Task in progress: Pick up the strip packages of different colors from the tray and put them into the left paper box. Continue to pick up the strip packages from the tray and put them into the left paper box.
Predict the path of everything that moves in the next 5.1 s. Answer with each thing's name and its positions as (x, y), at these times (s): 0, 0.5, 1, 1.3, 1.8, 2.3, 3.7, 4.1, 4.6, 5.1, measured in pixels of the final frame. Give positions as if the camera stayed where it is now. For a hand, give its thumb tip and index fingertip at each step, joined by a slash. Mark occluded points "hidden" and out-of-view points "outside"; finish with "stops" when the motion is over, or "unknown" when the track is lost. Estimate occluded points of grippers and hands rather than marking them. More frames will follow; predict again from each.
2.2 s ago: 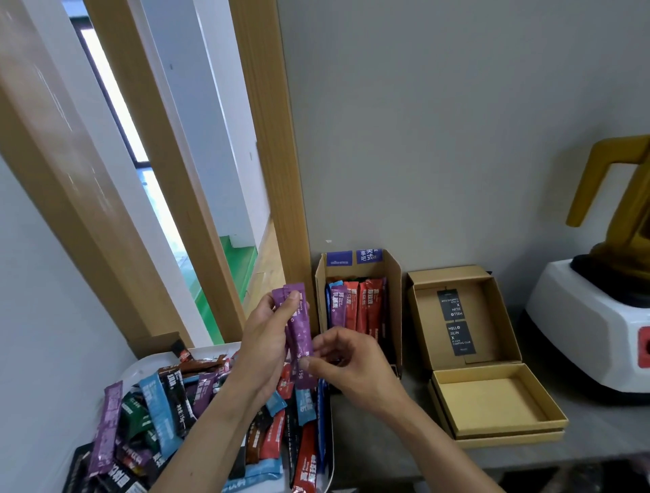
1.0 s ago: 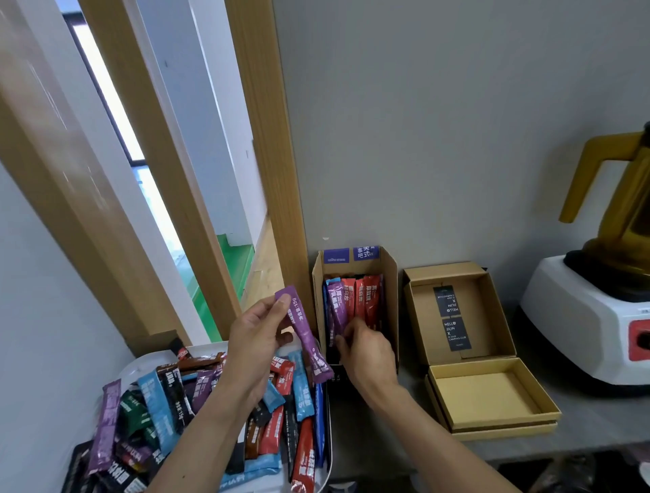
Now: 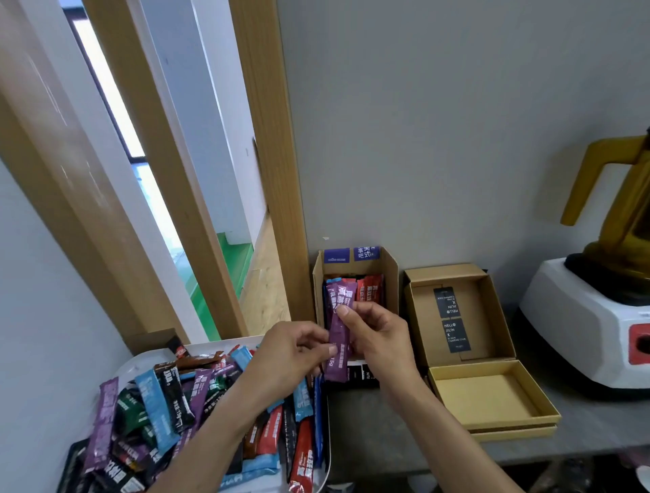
purple stick packet: (340, 330) (351, 317) (338, 318) stops
light blue stick packet: (248, 364) (248, 364) (248, 364) (248, 364) (248, 364) (240, 372) (177, 345) (162, 361) (155, 368) (159, 347)
brown stick packet: hidden hidden hidden hidden hidden hidden (170, 365) (165, 370) (168, 352) (171, 331)
light blue stick packet: (302, 398) (302, 398) (302, 398) (302, 398) (289, 398) hidden hidden hidden hidden (176, 322)
dark blue stick packet: (318, 419) (318, 419) (318, 419) (318, 419) (282, 350) (260, 358) (189, 331) (176, 347) (168, 354) (191, 313)
green stick packet: hidden hidden hidden hidden hidden hidden (147, 422) (147, 422) (147, 422) (111, 400)
black stick packet: hidden hidden hidden hidden hidden hidden (83, 393) (96, 385) (88, 370) (79, 352)
light blue stick packet: (156, 410) (156, 410) (156, 410) (156, 410) (156, 410) (156, 410) (66, 448) (75, 450) (65, 436) (55, 421)
purple stick packet: (102, 424) (102, 424) (102, 424) (102, 424) (97, 403) (97, 381) (42, 393) (61, 379) (90, 383) (38, 354)
left hand: (335, 345)/(334, 341) (338, 345)/(330, 336) (235, 362)/(232, 365) (154, 389)/(149, 386) (127, 396)/(104, 391) (118, 384)/(113, 374) (100, 401)/(96, 399) (109, 386)/(103, 384) (136, 401)/(101, 399) (108, 361)/(83, 360)
right hand: (344, 312)/(341, 310) (356, 312)/(365, 293) (337, 337)/(336, 321) (303, 387)/(315, 382) (285, 348)/(290, 347) (245, 374)/(262, 372) (193, 360)/(201, 343) (169, 387)/(188, 361) (166, 392)/(182, 371) (176, 359)/(189, 348)

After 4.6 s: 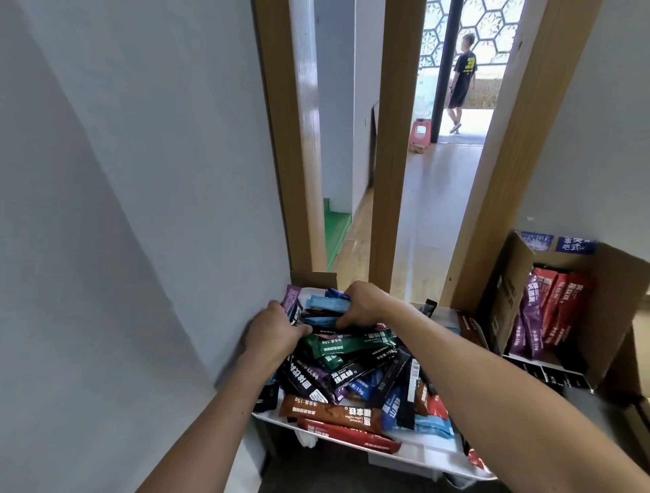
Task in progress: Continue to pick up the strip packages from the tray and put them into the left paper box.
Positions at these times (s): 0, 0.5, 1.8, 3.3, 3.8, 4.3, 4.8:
light blue stick packet: (330, 304) (360, 286) (546, 342) (575, 306) (569, 327) hidden hidden
brown stick packet: (343, 293) (360, 274) (579, 335) (605, 299) (590, 312) (576, 325) (567, 340)
light blue stick packet: hidden (373, 268) (599, 326) (630, 298) (555, 292) (600, 315) (598, 320)
purple stick packet: hidden hidden (611, 407) (608, 362) (609, 376) (610, 389) (616, 394)
dark blue stick packet: (336, 295) (387, 262) (634, 320) outside outside (637, 314) (634, 319)
brown stick packet: hidden hidden (505, 336) (517, 373) (506, 341) (530, 336) (535, 328)
green stick packet: (321, 351) (314, 319) (518, 367) hidden (522, 362) hidden hidden
black stick packet: (292, 289) (293, 272) (499, 269) (519, 311) (485, 275) (524, 278) (527, 266)
light blue stick packet: (280, 337) (281, 323) (499, 356) hidden (505, 359) (522, 357) hidden
purple stick packet: (290, 300) (289, 264) (648, 257) outside (606, 271) outside outside
left hand: (313, 327)/(284, 316) (313, 286)/(293, 280) (559, 298)/(517, 281) (564, 344)/(538, 316) (520, 289)/(504, 288) (569, 305)/(539, 285) (569, 294)/(543, 275)
right hand: (334, 328)/(346, 313) (368, 301)/(378, 295) (559, 363)/(551, 337) (588, 300)/(582, 291) (570, 313)/(592, 295) (561, 342)/(563, 323) (564, 362)/(565, 337)

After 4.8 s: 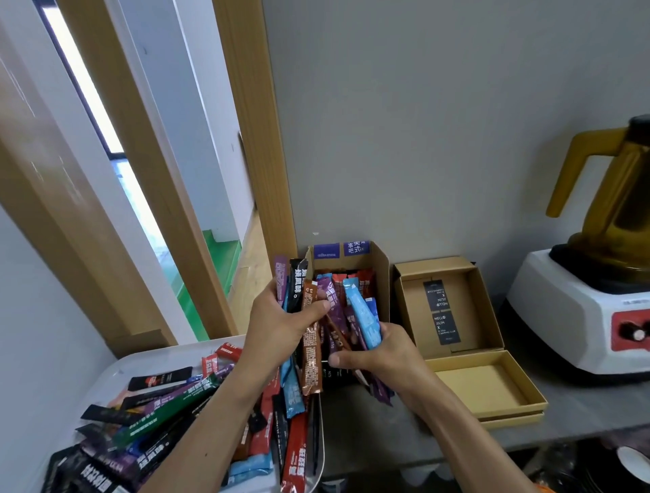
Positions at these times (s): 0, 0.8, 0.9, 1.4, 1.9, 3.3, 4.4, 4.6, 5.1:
brown stick packet: (340, 341) (345, 311) (357, 314) hidden hidden hidden hidden hidden hidden
light blue stick packet: (362, 315) (425, 302) (433, 297) (340, 294) (346, 310) (355, 320) (358, 304) (345, 299) (320, 321)
purple stick packet: (374, 378) (399, 336) (403, 321) (361, 309) (330, 300) (387, 368) (394, 317) (375, 282) (341, 312)
dark blue stick packet: (372, 310) (433, 296) (441, 294) (356, 290) (366, 305) (377, 346) (410, 289) (385, 274) (350, 302)
brown stick packet: (311, 341) (285, 351) (292, 388) (291, 364) (289, 364) (303, 337) (295, 365) (284, 351) (280, 355)
black stick packet: (296, 285) (273, 290) (302, 316) (275, 306) (278, 305) (279, 280) (299, 308) (264, 294) (259, 299)
purple stick packet: (280, 278) (255, 281) (289, 302) (256, 299) (258, 299) (260, 278) (285, 293) (244, 288) (239, 295)
left hand: (328, 302)/(313, 289) (309, 311)/(289, 300) (331, 347)/(308, 321) (308, 315)/(288, 310) (310, 319)/(295, 312) (312, 290)/(302, 285) (329, 331)/(310, 308) (298, 299)/(282, 296) (293, 305)/(276, 302)
right hand: (333, 364)/(341, 338) (374, 312)/(381, 312) (382, 299)/(390, 297) (344, 314)/(361, 287) (333, 333)/(357, 306) (358, 315)/(339, 322) (372, 288)/(374, 295) (350, 279)/(354, 278) (326, 326)/(333, 307)

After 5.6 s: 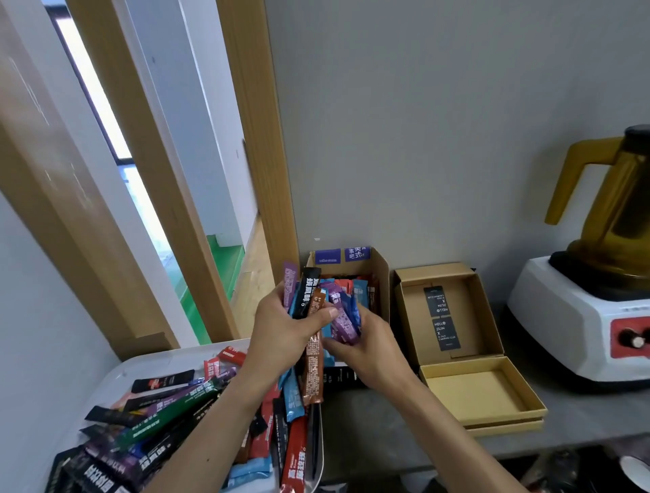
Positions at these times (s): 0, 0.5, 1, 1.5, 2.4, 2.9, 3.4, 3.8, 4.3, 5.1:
dark blue stick packet: (351, 312) (386, 327) (363, 327) (356, 316) (331, 329) (351, 304) stops
brown stick packet: (314, 351) (296, 335) (303, 341) (293, 345) (305, 339) (297, 380) (279, 366) (286, 356) (302, 342) (326, 319)
black stick packet: (306, 293) (266, 281) (284, 286) (271, 291) (284, 281) (303, 318) (264, 309) (264, 302) (281, 295) (288, 310)
purple stick packet: (289, 286) (247, 278) (263, 282) (251, 287) (265, 276) (287, 306) (243, 303) (245, 299) (266, 292) (264, 287)
left hand: (334, 310)/(320, 293) (298, 280)/(287, 283) (311, 289)/(299, 286) (301, 292)/(288, 291) (309, 288)/(295, 284) (326, 341)/(310, 322) (294, 311)/(279, 310) (291, 300)/(282, 305) (302, 288)/(302, 300) (305, 295)/(300, 309)
right hand: (324, 340)/(328, 311) (350, 329)/(360, 322) (337, 340)/(346, 328) (339, 332)/(341, 322) (342, 342)/(341, 330) (348, 308)/(359, 292) (341, 330)/(359, 301) (334, 345)/(333, 322) (299, 359)/(310, 355) (325, 355)/(340, 357)

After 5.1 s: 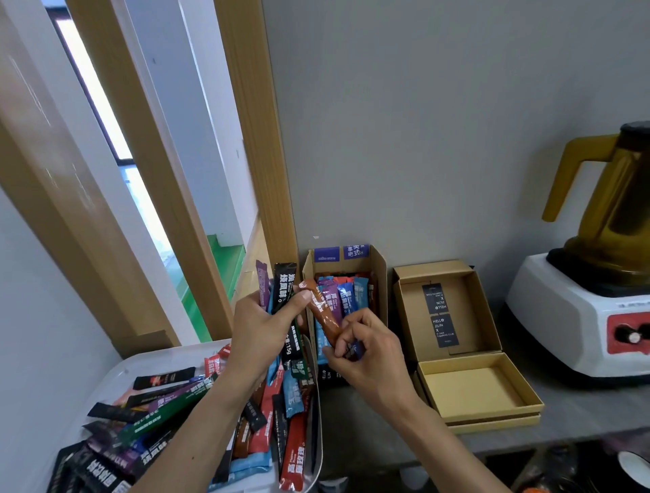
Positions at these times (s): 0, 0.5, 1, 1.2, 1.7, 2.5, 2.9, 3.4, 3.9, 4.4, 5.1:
brown stick packet: (324, 315) (325, 313) (349, 314) (339, 307) (347, 302) (347, 302) (347, 302) (347, 302) (347, 302) (347, 302) (357, 298)
green stick packet: (300, 366) (295, 355) (288, 380) (292, 368) (300, 351) (337, 316) (332, 324) (356, 303) (346, 308) (359, 292) (372, 296)
black stick packet: (286, 307) (282, 302) (277, 317) (268, 311) (273, 310) (283, 306) (293, 308) (300, 299) (294, 305) (286, 326) (291, 333)
light blue stick packet: hidden hidden hidden hidden hidden (269, 359) (270, 347) (280, 303) (279, 306) (272, 310) (277, 313)
purple stick packet: (263, 285) (259, 279) (257, 292) (246, 287) (253, 285) (256, 280) (264, 280) (269, 274) (272, 283) (261, 285) (266, 292)
left hand: (304, 292)/(299, 306) (300, 287)/(294, 292) (300, 299)/(294, 305) (287, 288)/(285, 306) (297, 291)/(294, 301) (299, 285)/(297, 279) (313, 296)/(308, 286) (314, 282)/(311, 281) (312, 299)/(303, 293) (293, 281)/(291, 296) (296, 286)/(299, 300)
right hand: (324, 351)/(339, 353) (332, 349)/(349, 335) (342, 301)/(365, 280) (337, 310)/(353, 287) (331, 329)/(335, 325) (344, 341)/(350, 328) (350, 340)/(348, 334) (351, 330)/(365, 313) (355, 322)/(358, 306) (345, 310)/(362, 274) (345, 344)/(354, 299)

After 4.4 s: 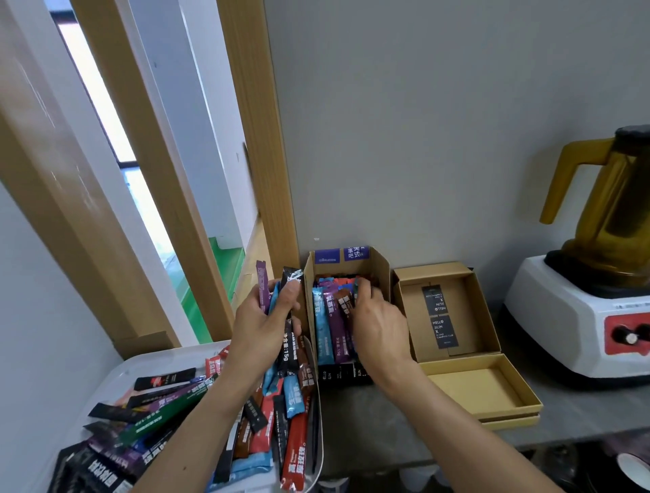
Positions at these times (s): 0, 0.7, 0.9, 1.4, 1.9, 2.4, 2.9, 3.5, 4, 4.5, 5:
brown stick packet: (345, 308) (359, 299) (354, 298) (352, 298) (355, 304) stops
green stick packet: (360, 293) (372, 297) (369, 297) (370, 303) stops
black stick packet: (289, 323) (294, 331) (292, 330) (284, 338) (296, 328) (312, 331) (315, 316) (343, 327) stops
light blue stick packet: (273, 310) (279, 313) (278, 310) (276, 364) (275, 346) (265, 341) (266, 342) (312, 334) (338, 328) (334, 327) (341, 315)
purple stick packet: (263, 286) (268, 292) (267, 292) (260, 294) (266, 289) (256, 289) (245, 287) (277, 288) (298, 290) (301, 283) (298, 313)
left hand: (294, 281)/(292, 297) (298, 286)/(300, 300) (297, 287)/(298, 303) (287, 292)/(297, 314) (298, 292)/(296, 291) (283, 286)/(287, 305) (267, 276)/(288, 292) (314, 294)/(304, 296) (323, 297)/(320, 286) (322, 293)/(320, 282) (302, 275)/(313, 296)
right hand: (346, 311)/(363, 276) (345, 345)/(355, 300) (339, 343)/(355, 297) (340, 336)/(349, 303) (317, 351)/(321, 341) (332, 351)/(345, 339) (326, 336)/(336, 328) (330, 325)/(326, 336) (333, 362)/(337, 355) (338, 356)/(355, 349) (340, 347)/(351, 331)

